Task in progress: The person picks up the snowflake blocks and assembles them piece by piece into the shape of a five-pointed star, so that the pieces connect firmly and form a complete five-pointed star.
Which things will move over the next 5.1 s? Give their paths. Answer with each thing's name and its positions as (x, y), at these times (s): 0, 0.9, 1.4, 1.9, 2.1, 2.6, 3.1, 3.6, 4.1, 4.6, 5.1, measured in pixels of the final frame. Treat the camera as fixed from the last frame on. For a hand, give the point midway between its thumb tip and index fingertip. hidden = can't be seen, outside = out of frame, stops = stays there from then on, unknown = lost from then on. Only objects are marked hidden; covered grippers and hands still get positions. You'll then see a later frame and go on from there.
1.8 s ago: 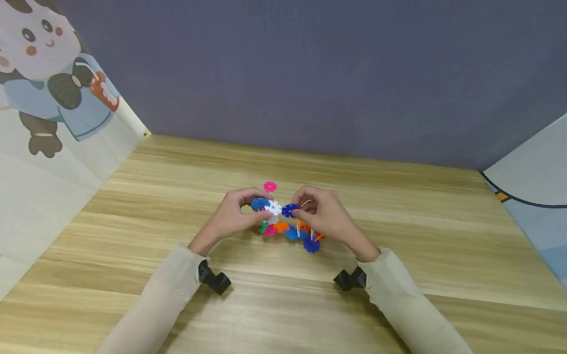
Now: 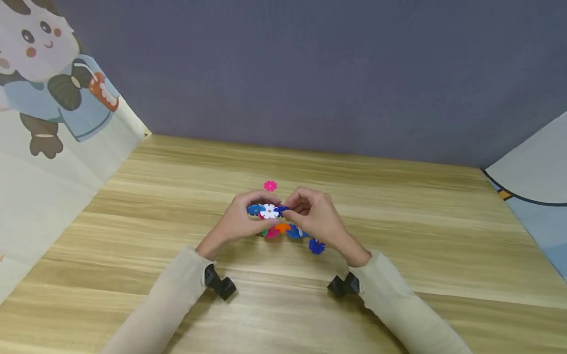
pink snowflake block: (270, 185) (270, 185) (270, 185) (270, 185) (270, 185) (273, 184) (292, 194) (312, 209) (319, 208) (318, 196) (308, 197)
right hand: (285, 213) (288, 214) (296, 193) (284, 180) (281, 179) (273, 187) (294, 195) (315, 211) (321, 208) (320, 198) (309, 198)

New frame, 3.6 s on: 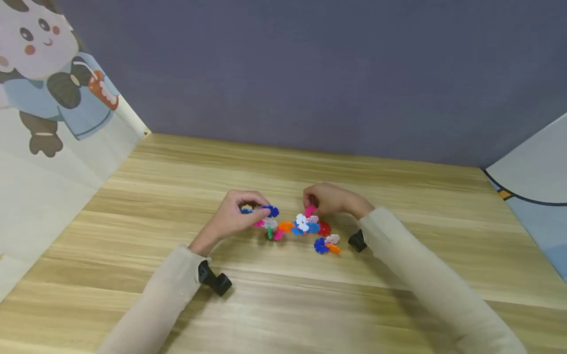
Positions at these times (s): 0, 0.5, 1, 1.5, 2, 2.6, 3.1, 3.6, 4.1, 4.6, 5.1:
long multicolored snowflake block chain: (271, 226) (271, 226) (272, 222) (270, 223) (269, 228) (265, 234) (267, 238) (270, 233) (274, 231) (270, 235) (269, 232)
dark blue snowflake block: (272, 211) (273, 210) (275, 206) (275, 207) (275, 210) (274, 215) (276, 216) (284, 212) (288, 210) (283, 215) (282, 214)
pink snowflake block: (310, 210) (316, 210) (315, 198) (303, 198) (291, 208) (287, 215) (290, 218) (296, 222) (301, 227) (289, 227) (289, 227)
pink, orange and white snowflake block cluster: (312, 219) (312, 219) (312, 219) (312, 219) (312, 219) (312, 219) (312, 219) (312, 219) (310, 225) (309, 231) (306, 217)
left hand: (271, 213) (271, 212) (273, 207) (273, 207) (274, 209) (274, 213) (279, 219) stops
right hand: (315, 212) (321, 209) (319, 199) (307, 199) (296, 209) (293, 215) (294, 219) (301, 223) (305, 227) (315, 226) (312, 214)

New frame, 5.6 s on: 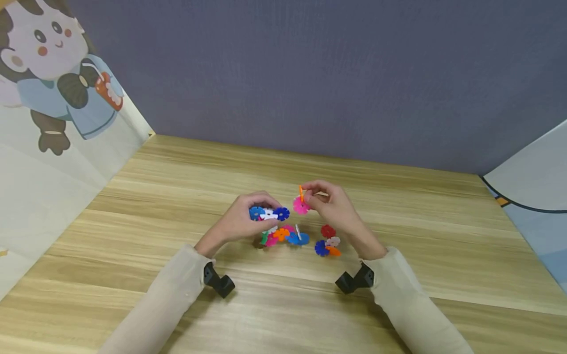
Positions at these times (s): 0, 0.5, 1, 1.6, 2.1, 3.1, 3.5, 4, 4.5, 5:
long multicolored snowflake block chain: (270, 233) (270, 232) (272, 224) (269, 219) (270, 219) (264, 229) (268, 227) (269, 230) (274, 225) (278, 233)
dark blue snowflake block: (282, 213) (282, 212) (282, 204) (277, 199) (278, 201) (277, 211) (280, 211) (279, 211) (275, 208) (273, 216)
pink, orange and white snowflake block cluster: (301, 201) (296, 197) (296, 191) (293, 190) (296, 191) (295, 199) (296, 200) (294, 201) (284, 196) (271, 205)
left hand: (282, 218) (282, 216) (283, 207) (278, 201) (277, 199) (276, 210) (280, 210) (278, 210) (271, 206) (278, 206)
right hand: (305, 193) (302, 191) (300, 185) (295, 186) (294, 196) (293, 204) (291, 206) (287, 207) (295, 222) (300, 224)

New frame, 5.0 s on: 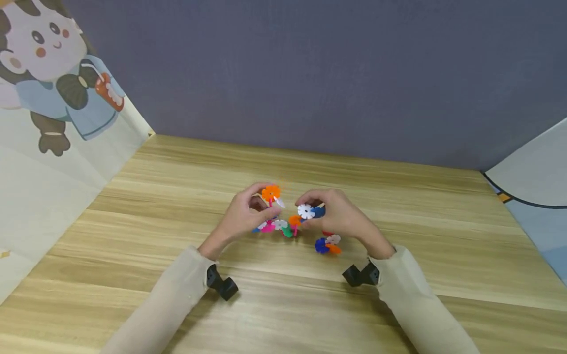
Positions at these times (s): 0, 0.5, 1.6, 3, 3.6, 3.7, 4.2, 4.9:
dark blue snowflake block: (275, 210) (274, 218) (276, 215) (273, 223) (276, 221) (274, 220) hidden hidden
pink snowflake block: (288, 225) (288, 225) (293, 222) (287, 215) (287, 212) stops
left hand: (279, 200) (281, 210) stops
right hand: (302, 217) (302, 229) (300, 218) (293, 216) (291, 214) (290, 213) (295, 210) (328, 219)

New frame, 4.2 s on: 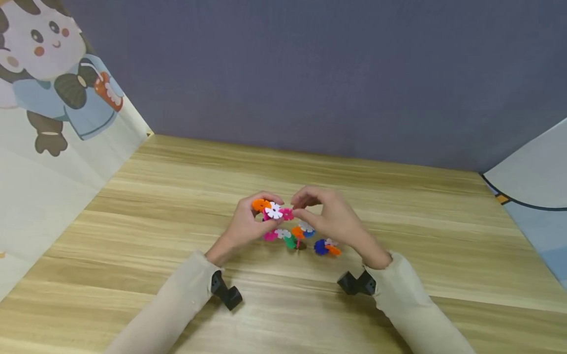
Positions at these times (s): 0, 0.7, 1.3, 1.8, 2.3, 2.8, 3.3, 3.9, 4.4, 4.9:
blue, white and orange snowflake block cluster: (327, 247) (327, 247) (329, 237) (340, 231) (335, 200) (313, 202) (309, 206) (305, 208) (302, 212) (302, 204)
right hand: (296, 211) (328, 220) (330, 243) (341, 236) (331, 204) (311, 206) (307, 211) (304, 216) (300, 218) (298, 210)

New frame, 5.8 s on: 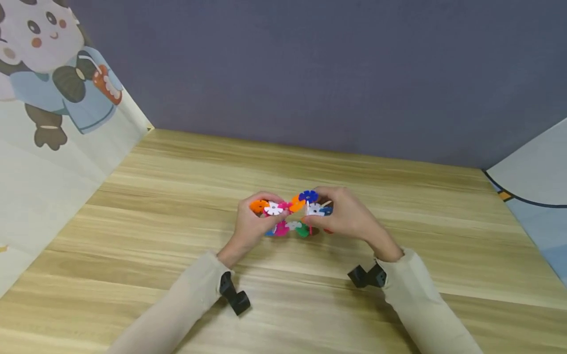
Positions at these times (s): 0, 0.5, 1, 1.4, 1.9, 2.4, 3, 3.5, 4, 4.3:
long multicolored snowflake block chain: (293, 226) (301, 229) (298, 234) (293, 230) (293, 232) (291, 228) (293, 227) (296, 227) (296, 234) (298, 237)
pink, orange and white snowflake block cluster: (265, 207) (269, 215) (272, 218) (269, 213) stops
blue, white and orange snowflake block cluster: (305, 202) (299, 205) (291, 207) (287, 205) (288, 204) (287, 201) (288, 199) (288, 197) (288, 203) (289, 205)
red snowflake block: (329, 231) (329, 231) (329, 231) (329, 231) (332, 223) (332, 201) (312, 205) (307, 212) (303, 221) (304, 220)
left hand: (287, 209) (297, 208) (300, 212) (297, 209) (294, 208) (294, 206) (296, 204) (295, 203) (295, 209) (295, 212)
right hand: (308, 216) (307, 215) (300, 217) (324, 200) (336, 226) (335, 208) (311, 208) (309, 215) (303, 223) (302, 223)

